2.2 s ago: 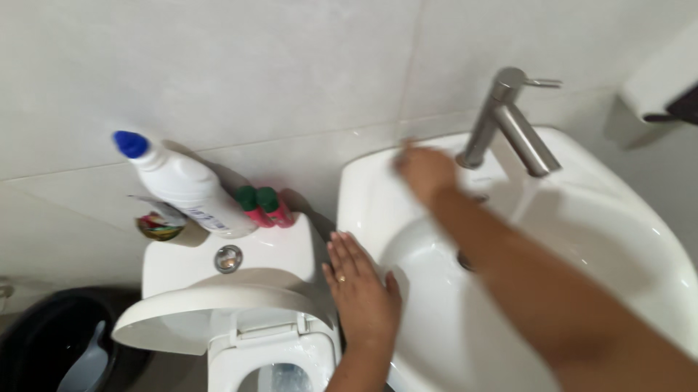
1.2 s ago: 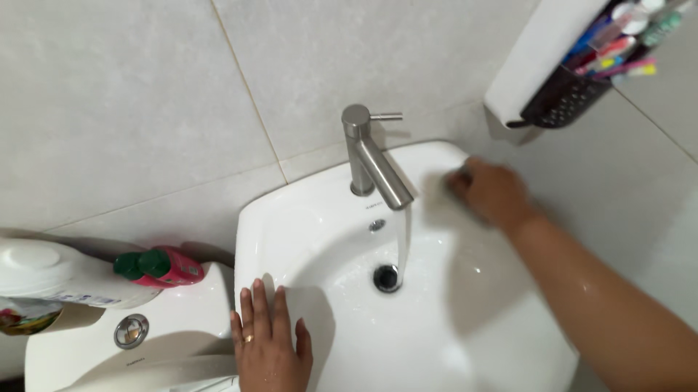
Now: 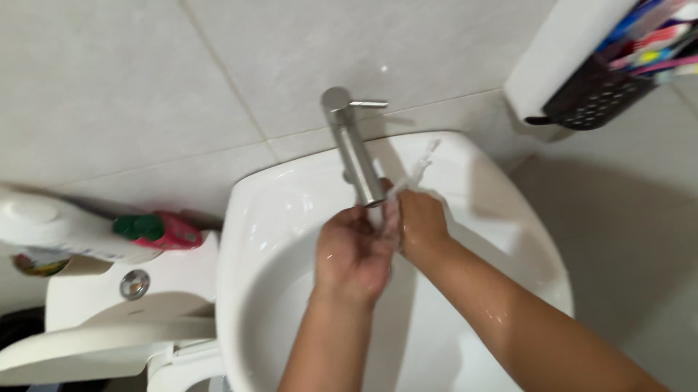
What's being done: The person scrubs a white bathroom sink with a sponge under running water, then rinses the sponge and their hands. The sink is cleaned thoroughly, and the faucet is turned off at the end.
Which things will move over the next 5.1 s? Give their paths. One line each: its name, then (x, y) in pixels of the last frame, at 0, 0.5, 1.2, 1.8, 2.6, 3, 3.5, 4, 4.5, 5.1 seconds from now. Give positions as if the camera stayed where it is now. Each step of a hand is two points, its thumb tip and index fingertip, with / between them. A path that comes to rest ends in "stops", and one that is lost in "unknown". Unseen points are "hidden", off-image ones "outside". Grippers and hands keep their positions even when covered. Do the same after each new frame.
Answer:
grey scrub sponge with handle: (399, 218) (253, 210) (476, 186) (441, 152) (399, 208) (297, 172) (377, 217) (392, 244) (441, 262) (441, 302)
left hand: (358, 210)/(370, 198) (257, 290)/(209, 263) (266, 287)/(211, 265) (359, 251)/(371, 248) (321, 268)/(315, 263) (260, 314)/(246, 294) (244, 314)/(228, 290) (240, 308)/(221, 283) (255, 305)/(224, 278) (259, 333)/(257, 318)
right hand: (386, 209)/(385, 207) (250, 216)/(261, 204) (465, 166)/(488, 171) (443, 147)/(450, 155) (391, 215)/(405, 219) (284, 173)/(297, 168) (333, 236)/(333, 232) (385, 252)/(390, 238) (437, 264)/(456, 257) (436, 294)/(443, 281)

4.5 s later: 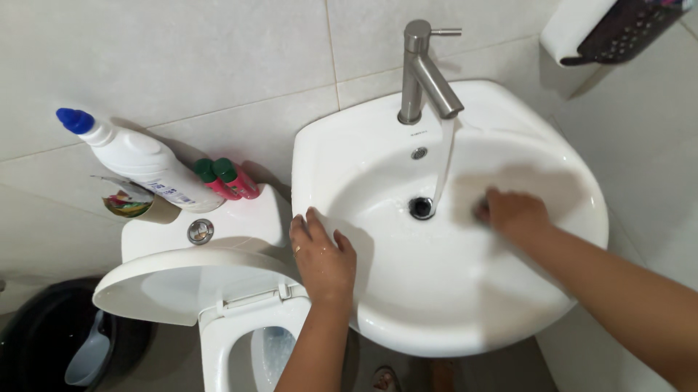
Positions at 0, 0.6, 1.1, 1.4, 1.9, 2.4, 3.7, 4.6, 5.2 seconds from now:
grey scrub sponge with handle: (482, 210) (487, 241) (482, 313) (574, 272) (547, 266) (526, 300) (365, 362) (298, 278) (280, 301)
left hand: (334, 234)/(307, 209) (343, 252)/(339, 241) (396, 307)/(379, 323) (539, 303)/(516, 319) (586, 251)/(561, 266) (560, 245)/(535, 246) (340, 340)/(314, 311) (252, 348)/(250, 325) (262, 321)/(275, 306)
right hand: (479, 211)/(495, 205) (483, 233)/(487, 224) (482, 339)/(479, 318) (589, 267)/(580, 261) (583, 252)/(566, 251) (537, 269)/(514, 262) (367, 321)/(343, 306) (297, 279)/(286, 278) (278, 314)/(274, 297)

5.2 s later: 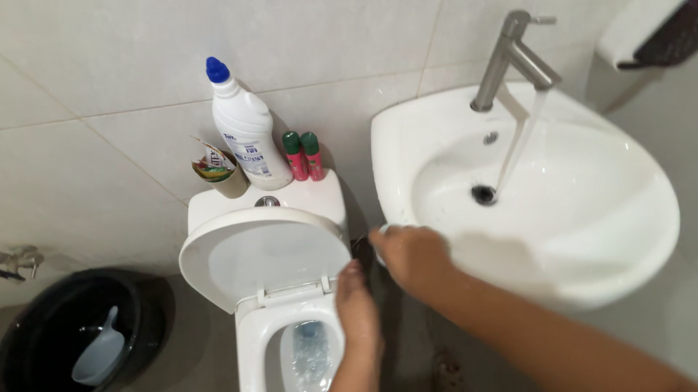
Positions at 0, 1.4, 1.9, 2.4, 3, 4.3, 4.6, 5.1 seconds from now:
grey scrub sponge with handle: (383, 242) (515, 186) (536, 209) (536, 209) (536, 209) (483, 242) (528, 188) (505, 146)
left hand: (353, 269)/(358, 263) (467, 195)/(479, 191) (501, 131)/(515, 119) (486, 147)/(499, 131) (469, 144)/(443, 128) (471, 227)/(464, 234) (464, 228)/(456, 239) (459, 223)/(451, 234)
right hand: (381, 254)/(377, 238) (512, 184)/(520, 177) (548, 127)/(535, 118) (514, 137)/(498, 136) (514, 123)/(512, 119) (479, 268)/(475, 243) (510, 202)/(506, 191) (480, 159)/(505, 144)

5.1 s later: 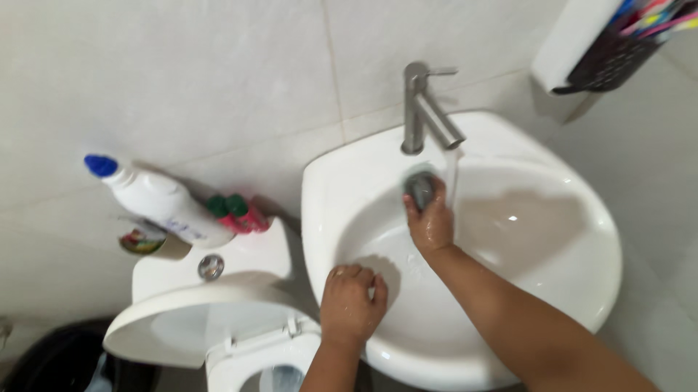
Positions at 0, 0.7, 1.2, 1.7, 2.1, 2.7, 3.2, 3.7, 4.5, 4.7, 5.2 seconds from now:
grey scrub sponge with handle: (420, 189) (323, 169) (498, 132) (484, 108) (478, 104) (513, 196) (456, 251) (444, 315) (517, 225) (540, 248) (377, 275)
left hand: (377, 276)/(372, 286) (362, 275)/(337, 243) (365, 270)/(339, 234) (445, 212)/(442, 219) (457, 206)/(448, 217) (440, 228)/(434, 223) (385, 286)/(379, 287) (377, 282)/(360, 259) (391, 279)/(370, 269) (393, 278)/(368, 267) (400, 282)/(355, 249)
right hand: (406, 195)/(432, 175) (322, 185)/(331, 162) (476, 139)/(487, 126) (464, 129)/(475, 117) (448, 141)/(459, 125) (515, 220)/(519, 198) (449, 260)/(451, 239) (434, 327)/(450, 307) (515, 225)/(523, 210) (538, 257)/(538, 231) (369, 286)/(362, 257)

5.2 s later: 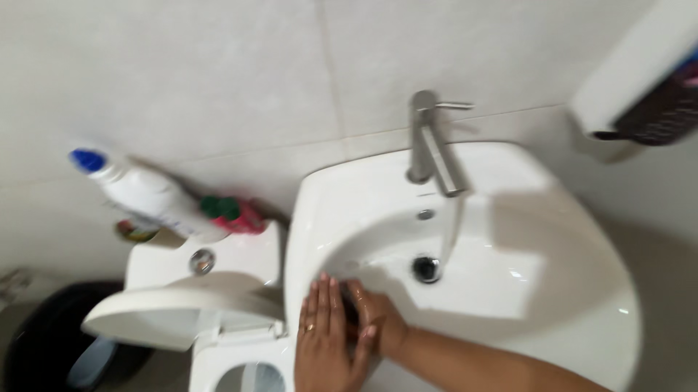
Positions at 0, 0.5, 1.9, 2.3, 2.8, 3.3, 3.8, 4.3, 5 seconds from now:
grey scrub sponge with handle: (349, 307) (312, 248) (481, 194) (510, 207) (387, 257) (474, 239) (489, 329) (468, 315) (346, 230)
left hand: (368, 322)/(326, 280) (368, 308)/(314, 273) (437, 294)/(415, 263) (441, 232)/(445, 236) (369, 321)/(361, 304) (368, 309)/(360, 304) (362, 302)/(354, 292) (362, 311)/(356, 294) (344, 319)/(308, 276)
right hand: (344, 312)/(342, 280) (319, 263)/(315, 233) (474, 201)/(497, 176) (504, 221)/(514, 196) (379, 271)/(393, 250) (468, 252)/(480, 220) (484, 352)/(493, 333) (468, 335)/(470, 311) (340, 245)/(355, 216)

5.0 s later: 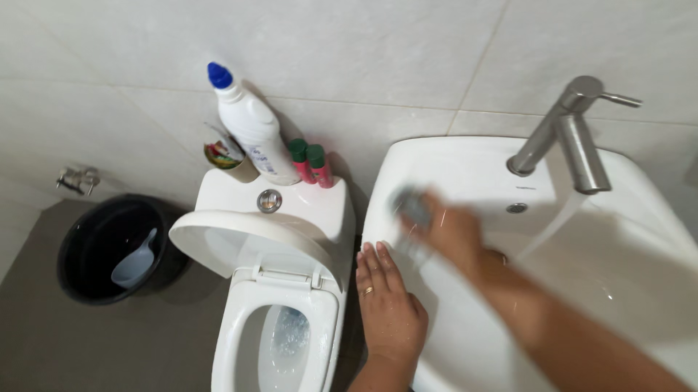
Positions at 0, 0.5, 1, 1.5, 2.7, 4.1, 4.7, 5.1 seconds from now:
grey scrub sponge with handle: (411, 210) (394, 147) (478, 166) (612, 174) (586, 178) (474, 166) stops
left hand: (401, 295)/(375, 247) (406, 294)/(372, 249) (399, 291)/(368, 246) (396, 292)/(369, 250) (511, 185)/(533, 175) (515, 193)/(531, 199) (461, 263)/(452, 264) (474, 239)/(492, 249)
right hand: (404, 223)/(422, 198) (383, 164)/(395, 144) (463, 172)/(484, 153) (590, 171)/(625, 167) (577, 191)/(593, 177) (600, 200)/(580, 186) (542, 186)/(529, 179) (584, 327)/(559, 322)

